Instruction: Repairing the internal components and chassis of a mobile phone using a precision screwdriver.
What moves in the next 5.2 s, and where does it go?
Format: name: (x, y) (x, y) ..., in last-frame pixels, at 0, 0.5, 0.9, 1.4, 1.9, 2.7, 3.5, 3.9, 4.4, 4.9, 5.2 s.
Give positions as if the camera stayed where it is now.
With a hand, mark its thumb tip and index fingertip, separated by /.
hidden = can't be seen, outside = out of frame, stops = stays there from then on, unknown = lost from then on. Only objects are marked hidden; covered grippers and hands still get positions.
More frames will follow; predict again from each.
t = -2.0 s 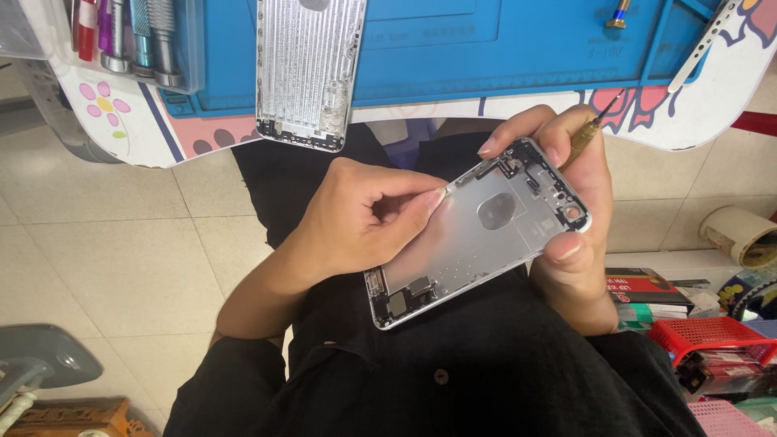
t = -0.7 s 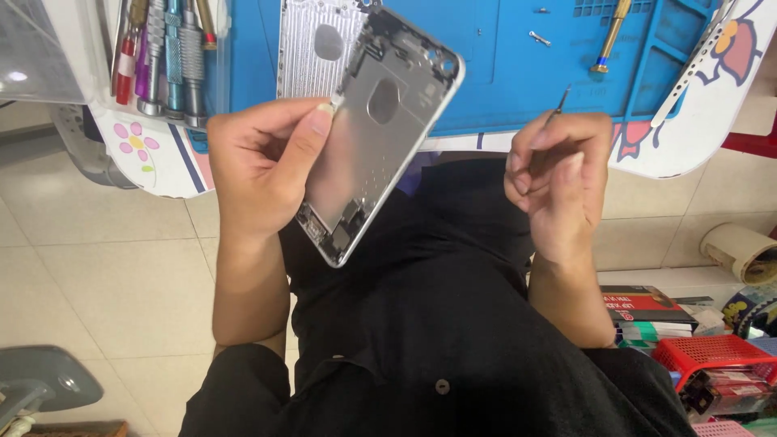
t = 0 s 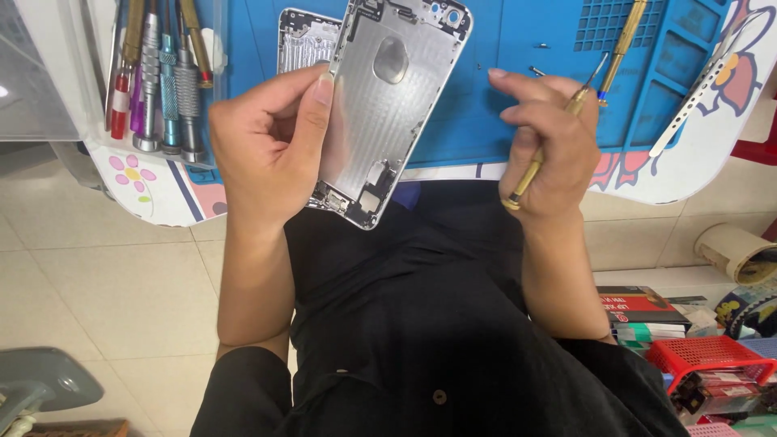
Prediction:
gold precision screwdriver: (549, 143) (516, 118) (567, 134) (558, 139) (553, 132) (537, 150) (550, 162) (538, 153) stops
right hand: (518, 112)/(515, 113) (479, 98)/(486, 93) (559, 153)/(545, 74) (536, 105)/(526, 97) (522, 95)/(519, 100) (516, 125)/(503, 102) (531, 135)/(523, 109) (506, 122)/(504, 111) (505, 122)/(501, 116) (504, 123)/(500, 112) (513, 121)/(505, 110)

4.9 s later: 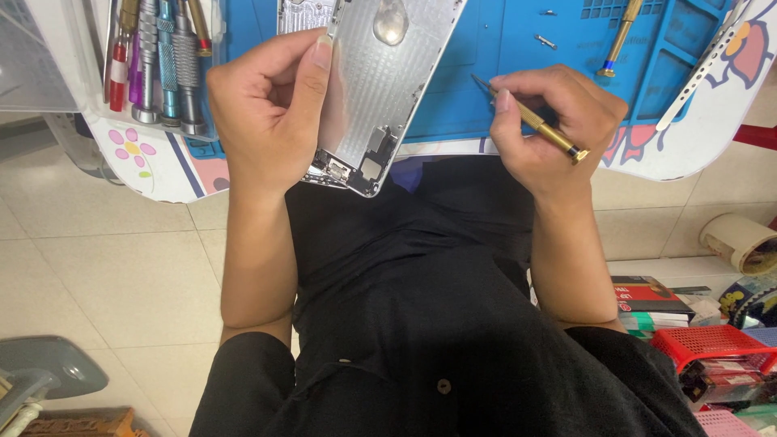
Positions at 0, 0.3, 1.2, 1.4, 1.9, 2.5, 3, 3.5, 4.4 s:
gold precision screwdriver: (537, 123) (539, 120) (519, 146) (542, 139) (534, 105) (543, 97) (541, 108) (534, 108) (511, 121)
right hand: (508, 94)/(504, 82) (517, 90)/(509, 78) (498, 116)/(473, 77) (539, 106)/(511, 95) (499, 93)/(491, 75) (517, 99)/(509, 60) (524, 96)/(517, 83) (517, 88)/(509, 85) (498, 108)/(491, 94)

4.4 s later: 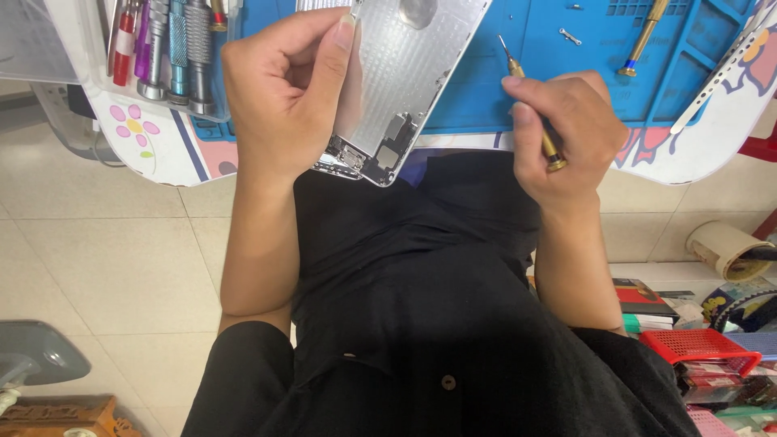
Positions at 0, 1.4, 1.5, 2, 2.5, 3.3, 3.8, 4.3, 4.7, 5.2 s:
silver phone back housing with black components: (402, 63) (401, 63) (401, 63) (400, 62) (400, 59) (401, 62) (403, 59) (411, 63) (418, 65) (422, 57)
gold precision screwdriver: (534, 112) (508, 111) (510, 110) (504, 105) (510, 102) (508, 109) (511, 108) (563, 113) (504, 117) (460, 80)
left hand: (344, 28)/(351, 23) (343, 27)/(350, 18) (343, 28)/(351, 19) (343, 25)/(351, 16) (343, 26)/(352, 13) (342, 27)/(351, 16) (344, 23)/(353, 17) (354, 24)/(359, 16) (366, 27)/(372, 20) (371, 27)/(376, 12)
right hand: (520, 98)/(515, 82) (495, 106)/(497, 101) (497, 105)/(499, 96) (498, 108)/(489, 101) (501, 108)/(495, 98) (500, 110)/(492, 105) (503, 109)/(494, 105) (544, 108)/(562, 95) (488, 108)/(507, 96) (445, 70)/(449, 55)

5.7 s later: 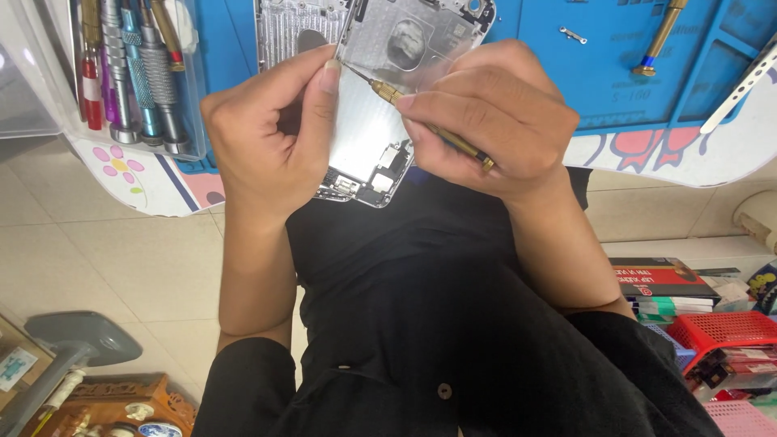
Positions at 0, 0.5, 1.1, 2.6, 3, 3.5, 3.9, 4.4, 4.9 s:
silver phone back housing with black components: (392, 92) (388, 90) (388, 88) (364, 94) (365, 96) (365, 96) (370, 99) (385, 98) (384, 90)
gold precision screwdriver: (422, 120) (423, 115) (421, 109) (507, 128) (505, 131) (506, 132) (568, 137) (428, 126) (427, 115)
left hand: (329, 68)/(331, 49) (324, 66)/(327, 55) (326, 63)/(327, 54) (293, 70)/(299, 54) (293, 70)/(300, 50) (297, 70)/(304, 55) (301, 74)/(305, 54) (331, 74)/(335, 51) (334, 69)/(333, 44)
right hand: (402, 105)/(404, 98) (401, 104)/(404, 94) (398, 98)/(403, 85) (496, 116)/(502, 98) (496, 118)/(496, 103) (495, 118)/(495, 106) (555, 128)/(567, 110) (412, 110)/(411, 101) (410, 104)/(410, 97)

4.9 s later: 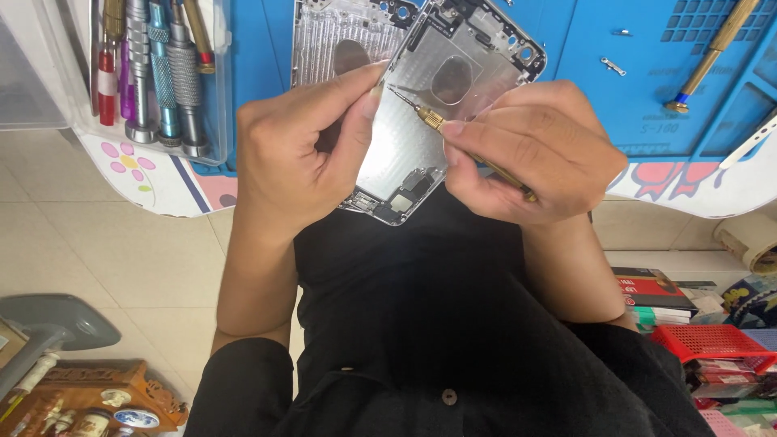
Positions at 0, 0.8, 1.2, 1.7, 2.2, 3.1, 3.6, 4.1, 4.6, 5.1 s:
silver phone back housing with black components: (422, 115) (428, 121) (428, 120) (427, 120) (429, 121) (423, 121) (416, 130) (415, 128) (415, 122) (415, 121)
gold precision screwdriver: (467, 146) (464, 151) (464, 149) (462, 148) (462, 149) (448, 142) (445, 149) (445, 143) (445, 134) (445, 136)
left hand: (373, 91)/(375, 66) (372, 94)/(378, 66) (374, 93)/(377, 68) (372, 92)/(375, 68) (371, 94)/(375, 67) (361, 93)/(363, 69) (353, 100)/(360, 73) stops
right hand: (449, 132)/(453, 128) (441, 139)/(451, 130) (443, 134)/(452, 128) (440, 137)/(449, 128) (440, 136)/(449, 129) (431, 144)/(465, 139) (424, 161)/(461, 137) (422, 148)/(455, 131) (421, 145)/(451, 126) (434, 146)/(453, 122)

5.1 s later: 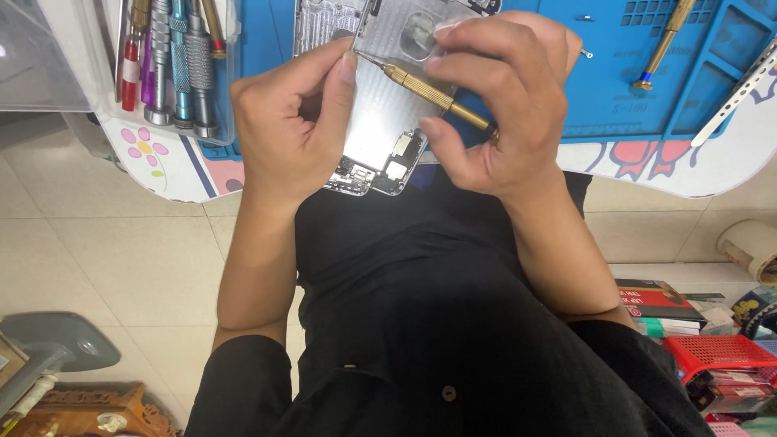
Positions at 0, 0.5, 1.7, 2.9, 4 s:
silver phone back housing with black components: (404, 83) (403, 84) (398, 86) (341, 115) (343, 83)
gold precision screwdriver: (431, 93) (429, 98) (463, 107) (550, 131) (574, 115)
left hand: (350, 62)/(354, 39) (349, 63)/(353, 40) (339, 62)/(343, 47) (284, 114)/(285, 92) (289, 104)/(273, 61)
right hand: (422, 105)/(437, 78) (414, 107)/(435, 84) (458, 132)/(478, 90) (544, 138)/(539, 109) (574, 127)/(564, 103)

